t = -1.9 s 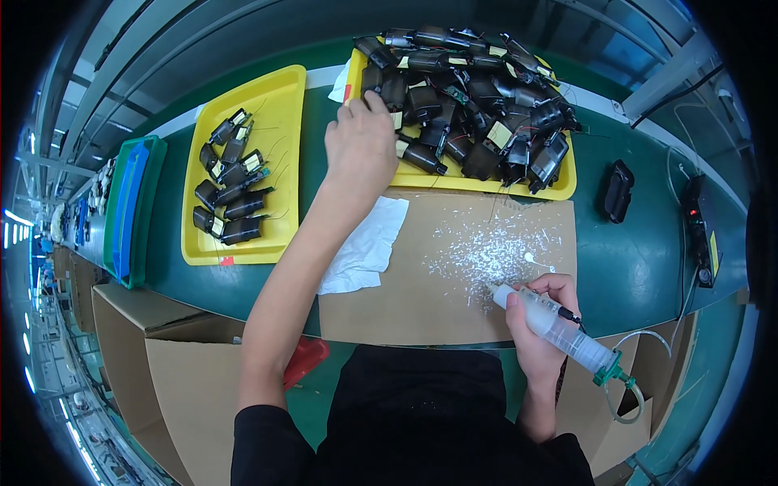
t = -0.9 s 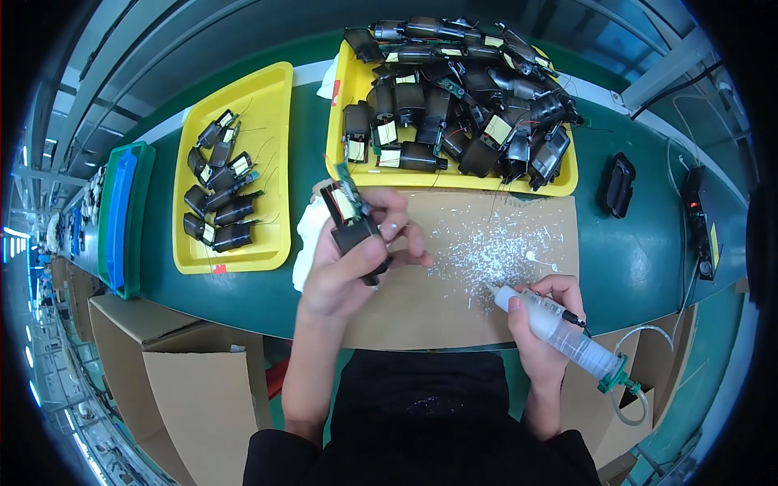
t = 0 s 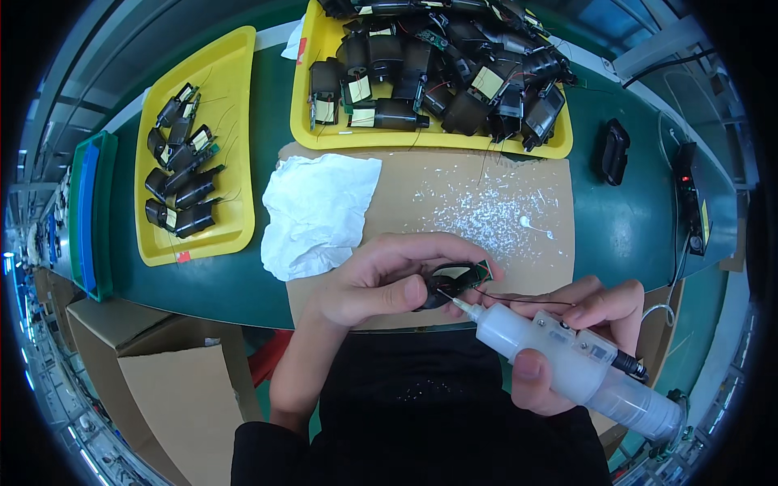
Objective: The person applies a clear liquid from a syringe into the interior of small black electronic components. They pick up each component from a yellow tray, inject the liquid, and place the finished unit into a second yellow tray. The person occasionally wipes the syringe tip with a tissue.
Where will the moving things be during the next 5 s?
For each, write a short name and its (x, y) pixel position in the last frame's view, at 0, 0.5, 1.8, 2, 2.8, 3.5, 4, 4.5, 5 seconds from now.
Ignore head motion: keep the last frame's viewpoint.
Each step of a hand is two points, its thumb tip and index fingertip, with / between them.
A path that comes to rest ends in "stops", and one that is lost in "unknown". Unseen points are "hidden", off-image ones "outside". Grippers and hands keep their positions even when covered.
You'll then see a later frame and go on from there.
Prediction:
translucent dispensing syringe: (571, 368) (568, 368) (567, 370) (567, 370) (570, 372) (584, 358) (589, 368) (588, 353) (599, 357)
black wired electronic component: (450, 282) (459, 284) (459, 290) (458, 291) (457, 296) (201, 168) (184, 156) stops
black wired electronic component: (355, 69) (355, 69) (355, 69) (355, 69) (355, 69) (355, 69) (362, 67) (261, 67) (443, 222)
left hand: (421, 288)/(478, 263) (429, 298)/(482, 266) (428, 307)/(487, 271) (425, 307)/(487, 273) (425, 311)/(487, 276) (222, 165)/(207, 122) (375, 63)/(360, 29) (281, 92)/(265, 71) (405, 195)/(473, 168)
right hand: (496, 365)/(578, 310) (494, 364)/(571, 305) (516, 360)/(571, 305) (511, 363)/(575, 309) (508, 366)/(580, 316) (554, 346)/(590, 303) (547, 348)/(584, 312) (547, 332)/(584, 300) (564, 354)/(615, 304)

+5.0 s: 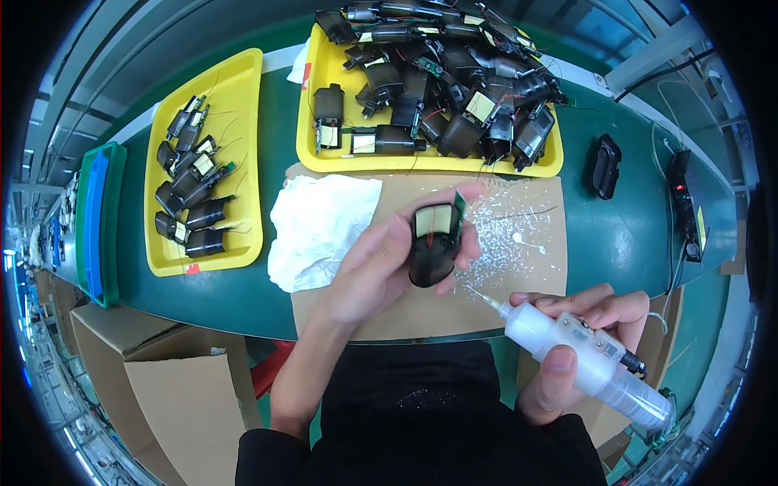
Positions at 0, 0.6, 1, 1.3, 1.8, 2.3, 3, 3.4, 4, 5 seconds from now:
translucent dispensing syringe: (581, 361) (560, 375) (557, 378) (549, 384) (551, 386) (553, 389) (557, 389) (556, 388) (557, 388) (560, 371)
black wired electronic component: (435, 241) (451, 286) (455, 289) (450, 294) (447, 296) (448, 299) (451, 302) (448, 305) (448, 304) (180, 186)
black wired electronic component: (328, 115) (328, 115) (328, 115) (328, 115) (328, 115) (328, 115) (328, 115) (328, 115) (328, 115) (345, 89)
left hand: (399, 217)/(464, 190) (417, 292)/(476, 262) (423, 304)/(479, 268) (425, 311)/(480, 275) (422, 317)/(482, 280) (424, 321)/(480, 286) (425, 325)/(482, 292) (425, 328)/(483, 292) (420, 324)/(484, 292) (344, 99)/(327, 76)
right hand: (546, 357)/(597, 312) (501, 372)/(573, 324) (487, 379)/(566, 329) (483, 382)/(565, 341) (487, 382)/(567, 342) (485, 386)/(565, 344) (488, 386)/(569, 342) (489, 385)/(571, 341) (500, 394)/(580, 342) (499, 370)/(553, 320)

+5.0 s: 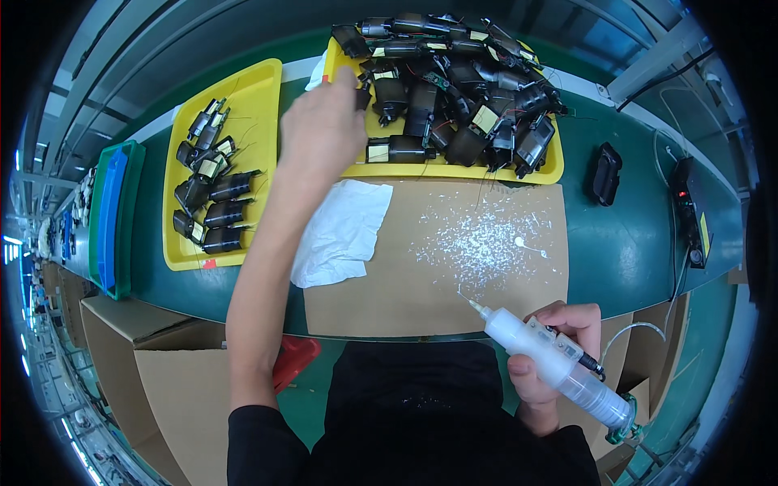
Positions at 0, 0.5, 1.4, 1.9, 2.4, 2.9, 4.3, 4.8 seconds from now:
black wired electronic component: (359, 101) (384, 182) (452, 284) (454, 293) stops
left hand: (357, 111)/(342, 88) (373, 201)/(379, 155) (420, 289)/(484, 266) (427, 301)/(489, 278) (432, 309)/(487, 286) (432, 310)/(486, 289) (431, 313)/(484, 296) (428, 298)/(482, 282)
right hand: (497, 362)/(550, 317) (530, 332)/(572, 313) (513, 353)/(578, 323) (516, 352)/(572, 321) (514, 351)/(575, 323) (513, 358)/(579, 324) (521, 358)/(577, 329) (513, 374)/(586, 334)

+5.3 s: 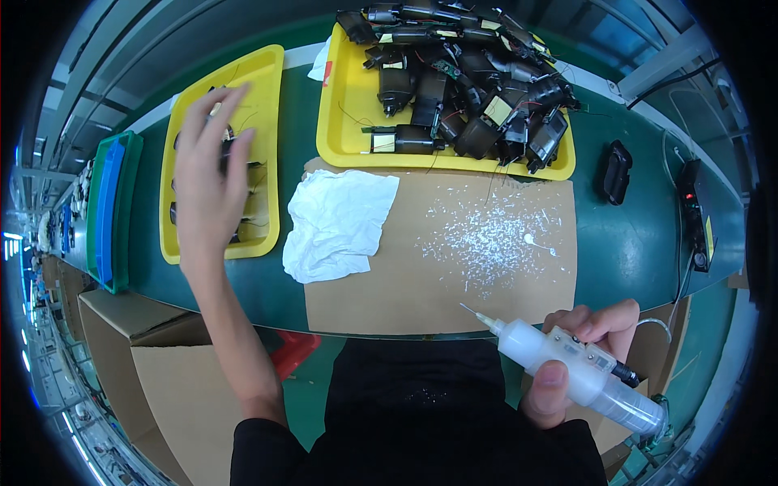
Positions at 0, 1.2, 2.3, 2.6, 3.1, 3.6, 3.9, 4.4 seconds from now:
translucent dispensing syringe: (577, 374) (584, 368) (560, 370) (557, 369) (558, 373) (558, 374) stops
black wired electronic component: (230, 154) (241, 137) stops
black wired electronic component: (395, 84) (376, 207) (457, 284) (460, 283) (461, 290) (460, 292) (460, 296) (460, 300)
left hand: (252, 136)/(261, 90) (328, 174)/(419, 152) (433, 282)/(494, 268) (435, 286)/(498, 270) (435, 298)/(499, 276) (436, 301)/(499, 282) (434, 302)/(498, 287) (436, 309)/(497, 294)
right hand: (532, 366)/(593, 327) (552, 356)/(594, 323) (507, 361)/(568, 322) (510, 359)/(565, 323) (514, 359)/(564, 328) (514, 362)/(566, 329) (509, 370)/(569, 332) (508, 371)/(571, 331)

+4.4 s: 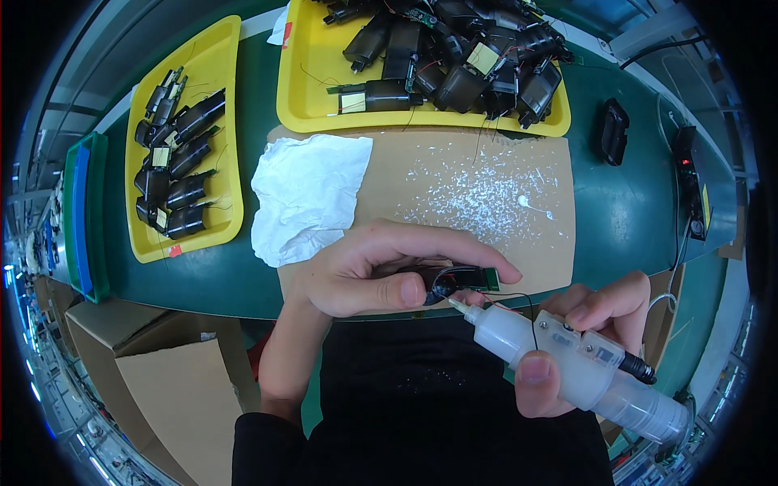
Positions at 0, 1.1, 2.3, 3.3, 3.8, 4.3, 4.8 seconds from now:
translucent dispensing syringe: (576, 371) (589, 366) (607, 360) (599, 371) (592, 366) (585, 355) (582, 355)
black wired electronic component: (455, 282) (305, 195) (173, 172) stops
black wired electronic component: (367, 40) (367, 40) (422, 198) (419, 204) (452, 240) (461, 250) (462, 254)
left hand: (425, 294)/(497, 269) (320, 212)/(343, 149) (367, 168)/(461, 150) (466, 262)/(478, 171) (424, 231)/(491, 215) (432, 271)/(491, 225) (434, 283)/(493, 224)
right hand: (516, 365)/(585, 312) (533, 366)/(603, 314) (548, 347)/(623, 298) (552, 370)/(619, 322) (544, 355)/(615, 312) (531, 347)/(599, 296) (531, 345)/(588, 298)

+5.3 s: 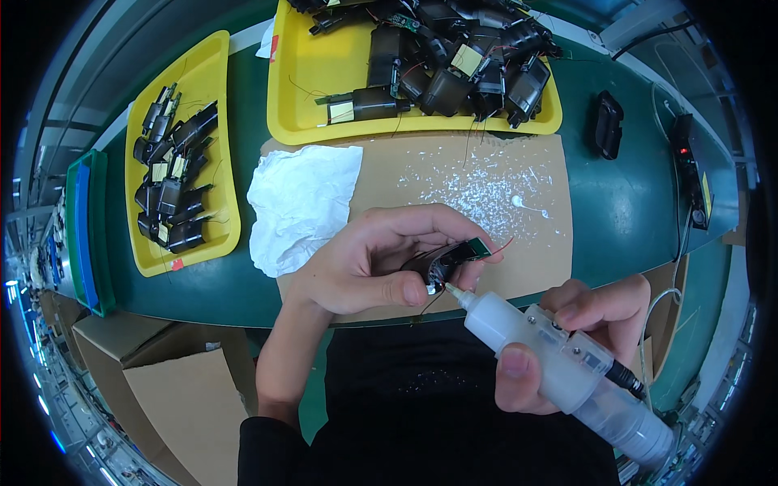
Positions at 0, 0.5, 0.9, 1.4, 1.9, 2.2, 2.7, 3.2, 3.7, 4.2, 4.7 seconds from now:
translucent dispensing syringe: (562, 371) (559, 387) (559, 385) (559, 386) (562, 390) (562, 392) (563, 391) (585, 383) (581, 363) (585, 356) (589, 355)
black wired electronic component: (442, 265) (446, 272) (441, 273) (435, 281) (433, 285) (434, 287) (435, 286) (388, 216) (175, 185) stops
black wired electronic component: (363, 106) (363, 106) (363, 106) (363, 106) (363, 106) (363, 106) (363, 106) (363, 106) (363, 106) (244, 83) (347, 110)
left hand: (432, 303)/(482, 238) (432, 311)/(481, 255) (423, 316)/(479, 259) (424, 327)/(482, 273) (422, 345)/(483, 282) (419, 354)/(485, 285) (419, 344)/(484, 283) (394, 262)/(426, 189) (309, 109)/(308, 76) (227, 70)/(241, 41) (266, 138)/(351, 79)
right hand: (493, 354)/(577, 309) (478, 376)/(578, 329) (479, 376)/(577, 322) (491, 376)/(581, 331) (490, 378)/(582, 335) (482, 385)/(579, 336) (485, 386)/(587, 332) (562, 391)/(614, 329) (549, 352)/(599, 297) (547, 340)/(594, 293) (556, 337)/(602, 295)

